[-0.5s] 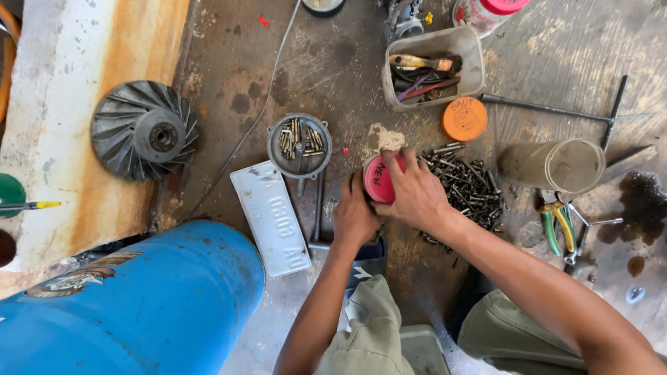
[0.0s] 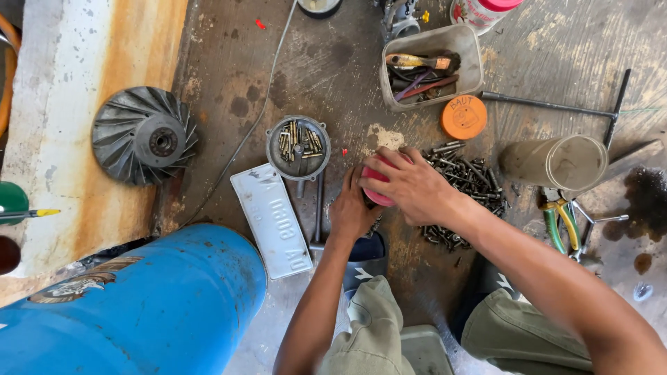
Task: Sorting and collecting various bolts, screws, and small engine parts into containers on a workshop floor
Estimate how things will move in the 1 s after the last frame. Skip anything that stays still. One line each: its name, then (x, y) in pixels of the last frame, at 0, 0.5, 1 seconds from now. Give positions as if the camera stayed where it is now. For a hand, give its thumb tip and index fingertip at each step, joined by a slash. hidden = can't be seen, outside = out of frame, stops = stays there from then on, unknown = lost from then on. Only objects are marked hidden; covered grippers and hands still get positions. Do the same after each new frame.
pink-red plastic jar lid: (382, 181) (418, 132) (402, 136)
left hand: (384, 207)/(362, 166) (399, 206)/(361, 161) (399, 220)/(363, 163)
right hand: (408, 204)/(364, 178) (407, 149)/(434, 127) (411, 153)/(408, 134)

